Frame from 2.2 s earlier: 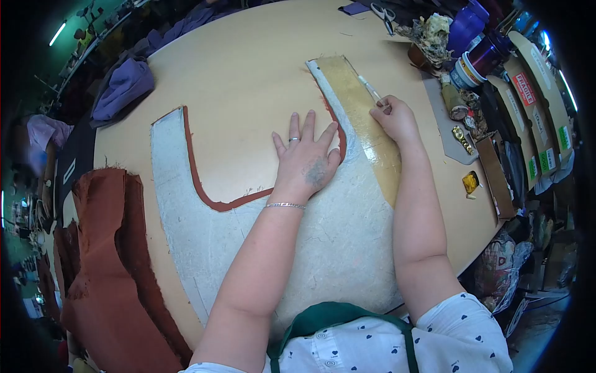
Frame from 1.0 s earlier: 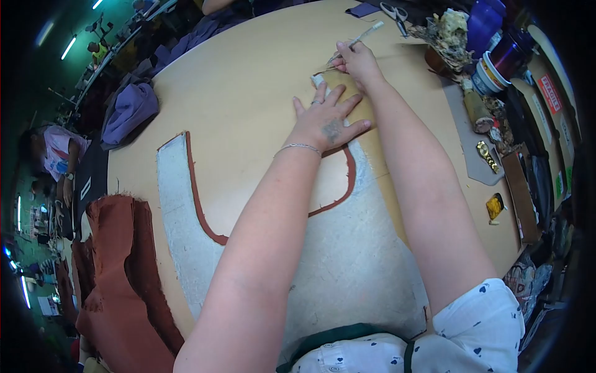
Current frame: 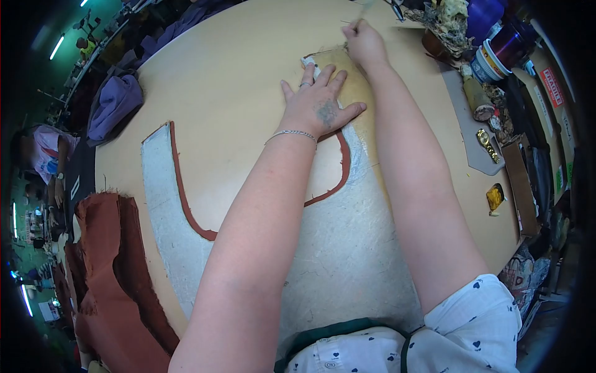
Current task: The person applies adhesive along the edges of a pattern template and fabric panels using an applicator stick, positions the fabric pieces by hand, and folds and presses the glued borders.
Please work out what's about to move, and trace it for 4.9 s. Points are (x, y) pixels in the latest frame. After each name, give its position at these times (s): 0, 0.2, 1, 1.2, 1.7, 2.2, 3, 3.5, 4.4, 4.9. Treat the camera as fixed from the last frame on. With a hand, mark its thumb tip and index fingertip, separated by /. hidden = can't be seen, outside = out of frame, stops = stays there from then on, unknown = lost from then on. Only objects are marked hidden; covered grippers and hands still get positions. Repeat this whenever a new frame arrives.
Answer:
white pen-like applicator stick: (358, 21) (380, 32) (399, 55) (450, 140) (461, 170) (452, 145) (475, 212) (481, 308) (456, 310) (447, 352)
left hand: (363, 108)/(339, 70) (367, 112)/(341, 71) (372, 126)/(342, 72) (370, 121)/(341, 74) (432, 249)/(423, 197) (432, 253)/(423, 197) (429, 252)/(421, 194) (410, 309)/(417, 281) (391, 362)/(402, 339) (311, 360)/(312, 344)
right hand: (341, 28)/(348, 30) (359, 32)/(362, 36) (378, 59)/(382, 64) (426, 145)/(427, 146) (445, 180)/(445, 179) (438, 166)/(440, 165) (458, 229)/(457, 229) (462, 320)/(459, 313) (436, 318)/(439, 312) (423, 357)/(424, 352)

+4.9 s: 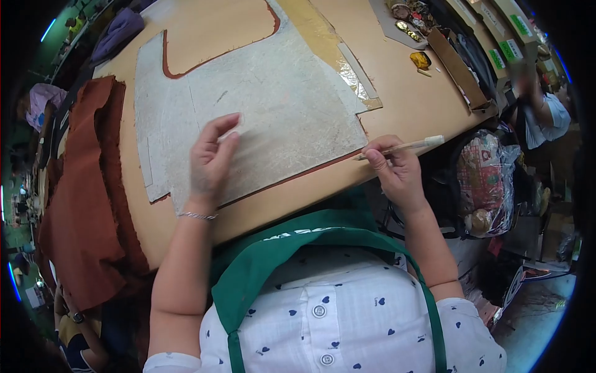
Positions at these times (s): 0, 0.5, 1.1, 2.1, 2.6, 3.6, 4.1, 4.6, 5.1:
grey pattern template with yellow taped edge: (251, 112) (242, 113) (246, 107) (243, 85) (231, 96) (504, 66) (493, 58) (477, 57) (403, 54)
white pen-like applicator stick: (400, 148) (353, 95) (383, 48) (387, 15) hidden hidden hidden hidden hidden
rust-brown fabric panel: (223, 55) (223, 55) (223, 55) (223, 55) (223, 55) (257, 112) (248, 111) (247, 110) (213, 118)
left hand: (234, 136)/(236, 118) (164, 184)/(156, 178) (167, 175)/(169, 180) (143, 184)/(152, 179) (149, 184)/(157, 182) (173, 165)/(149, 165) (173, 165)/(156, 175) (166, 157)/(155, 171) (159, 122)/(174, 119)
right hand: (369, 152)/(371, 153) (362, 107)/(372, 97) (375, 62)/(377, 67) outside (342, 46)/(323, 53) unknown

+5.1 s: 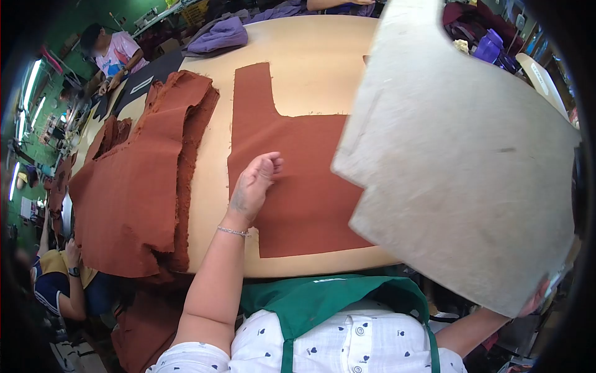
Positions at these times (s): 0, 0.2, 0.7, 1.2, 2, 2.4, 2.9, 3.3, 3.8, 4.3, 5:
grey pattern template with yellow taped edge: (466, 168) (415, 181) (429, 169) (425, 165) (330, 173) (324, 166) stops
white pen-like applicator stick: hidden hidden hidden hidden (471, 171) (446, 163) (440, 163) (436, 168) (430, 164) (428, 163) (443, 146)
rust-brown fabric panel: (317, 177) (317, 177) (281, 166) (281, 160) (323, 109) stops
left hand: (271, 160)/(278, 160) (253, 130)/(255, 123) (251, 117)/(236, 104) (256, 104)/(237, 90) (241, 163)/(236, 142) (246, 156)/(229, 139) (249, 153)/(229, 140) (249, 156)/(227, 140) (249, 156)/(228, 140) (248, 157)/(231, 140) (277, 157)/(263, 133)
right hand: (544, 285)/(543, 257) (530, 260)/(522, 229) (527, 259)/(520, 231) (525, 247)/(513, 217) (463, 190)/(454, 179) (437, 180)/(437, 173) (436, 179)/(438, 175) (436, 179)/(440, 176) (435, 178)/(439, 175) (434, 179)/(439, 174) (441, 163)/(447, 159)

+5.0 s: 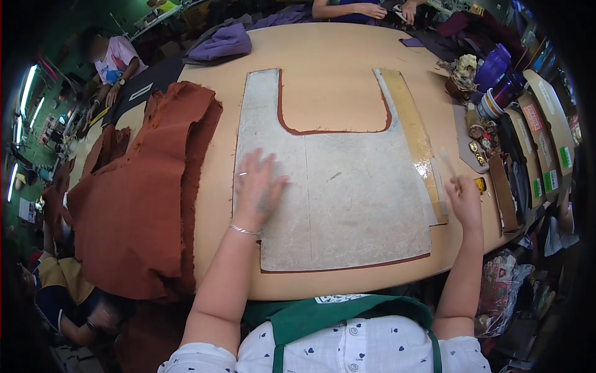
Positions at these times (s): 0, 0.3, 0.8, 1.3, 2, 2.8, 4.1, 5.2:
grey pattern template with yellow taped edge: (335, 188) (335, 188) (335, 188) (335, 188) (335, 188) (330, 203) (355, 207) (342, 214)
white pen-like applicator stick: (451, 170) (366, 111) (314, 111) (366, 107) (425, 110) (452, 169) (460, 184) (456, 183)
rust-brown fabric panel: (333, 132) (333, 132) (333, 132) (333, 132) (333, 132) (333, 132) (345, 151) (141, 364)
left hand: (285, 181)/(271, 155) (330, 180)/(316, 150) (331, 180)/(316, 149) (330, 179)/(317, 150) (330, 180)/(315, 150) (232, 171)/(225, 177) (244, 199)/(240, 197) outside
right hand: (449, 187)/(454, 183) (351, 115)/(346, 122) (298, 117)/(301, 121) (351, 116)/(356, 119) (409, 109)/(408, 112) (438, 177)/(441, 182) (455, 194)/(464, 194) (456, 191)/(465, 196)

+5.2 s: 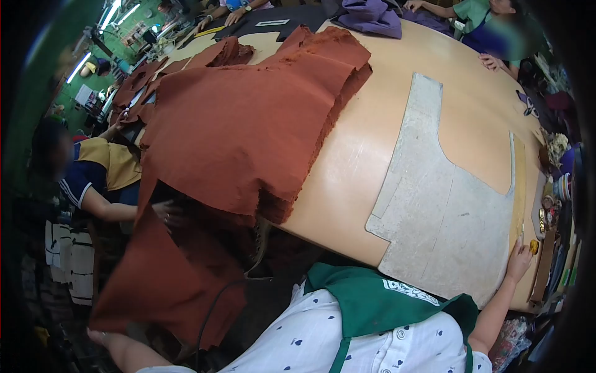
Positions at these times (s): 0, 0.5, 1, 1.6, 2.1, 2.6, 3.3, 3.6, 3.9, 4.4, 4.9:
rust-brown fabric panel: (149, 275) (170, 214) hidden hidden hidden hidden hidden hidden hidden hidden hidden
left hand: (92, 302)/(96, 301) (100, 281)/(98, 288) (330, 119)/(316, 105) (355, 143)/(346, 134) (353, 158)/(347, 153) (359, 162)/(353, 157) (370, 167)/(363, 159) (375, 164)/(367, 155) (383, 162)/(375, 154) (390, 164)/(381, 152) (395, 168)/(387, 156)

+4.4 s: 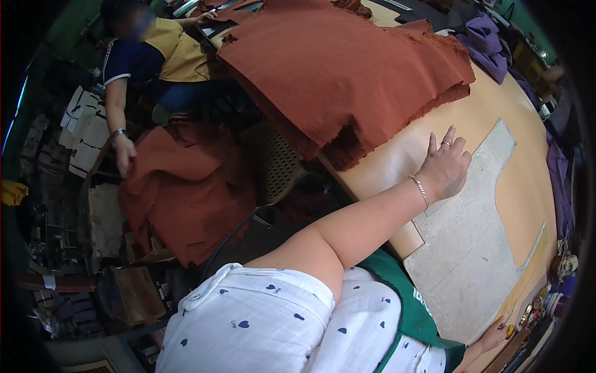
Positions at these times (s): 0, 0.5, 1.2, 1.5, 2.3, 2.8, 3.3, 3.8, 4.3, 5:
rust-brown fabric panel: (331, 73) (331, 73) (331, 73) (331, 73) (331, 73) (331, 73) (331, 73) (341, 59) (332, 51) (334, 49)
left hand: (460, 175)/(458, 161) (464, 180)/(462, 166) (466, 220)/(466, 198) (29, 132)/(44, 86) (538, 97)/(531, 93) (533, 93)/(546, 118) (501, 75)/(500, 78) (466, 85)/(462, 71) (455, 47)/(445, 45) (465, 61)/(459, 55)
right hand: (504, 317)/(503, 327) (504, 317)/(503, 325) (504, 317)/(501, 326) (503, 316)/(499, 326) (504, 316)/(502, 326) (502, 319)/(501, 326) (503, 319)/(501, 326) (502, 319)/(501, 326) (503, 319)/(500, 326) (513, 313)/(512, 319)

